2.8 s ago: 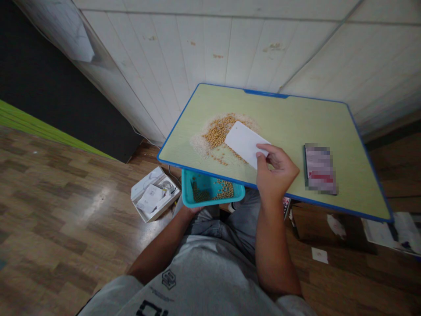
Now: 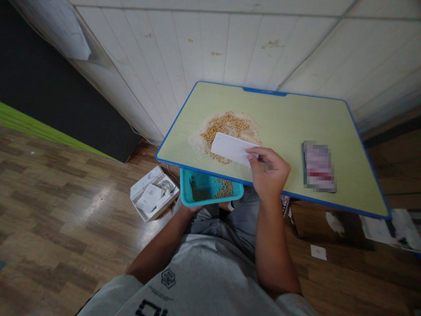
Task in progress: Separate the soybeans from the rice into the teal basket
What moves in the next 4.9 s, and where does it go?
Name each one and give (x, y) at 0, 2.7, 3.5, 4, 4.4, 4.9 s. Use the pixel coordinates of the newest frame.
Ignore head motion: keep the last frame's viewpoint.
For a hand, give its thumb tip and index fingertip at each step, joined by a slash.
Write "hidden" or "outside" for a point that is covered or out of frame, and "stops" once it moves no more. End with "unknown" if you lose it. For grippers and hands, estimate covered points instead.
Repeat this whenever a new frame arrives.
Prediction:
white plastic scraper card: (234, 149) (231, 153) (233, 151) (230, 154) (229, 158) (226, 162)
small bunch of soybeans: (221, 159) (220, 161) (219, 160) (219, 163) (217, 166) (215, 171)
right hand: (250, 154)/(245, 153) (248, 157)/(244, 156) (251, 156)/(246, 155) (247, 158)/(243, 158) (246, 161)/(242, 160) (244, 164)/(239, 165)

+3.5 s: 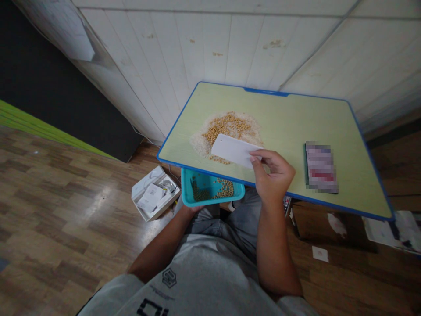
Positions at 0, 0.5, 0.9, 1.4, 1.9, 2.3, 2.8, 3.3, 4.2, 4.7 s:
white plastic scraper card: (235, 151) (232, 155) (230, 158) (228, 162) (227, 163) stops
small bunch of soybeans: (220, 160) (220, 163) (219, 167) (217, 171) (217, 172) (217, 172) (223, 186) (224, 189) stops
right hand: (252, 156)/(248, 155) (249, 158)/(244, 158) (247, 161)/(243, 161) (246, 165)/(241, 165) (244, 165)/(239, 166) (244, 166)/(237, 167) stops

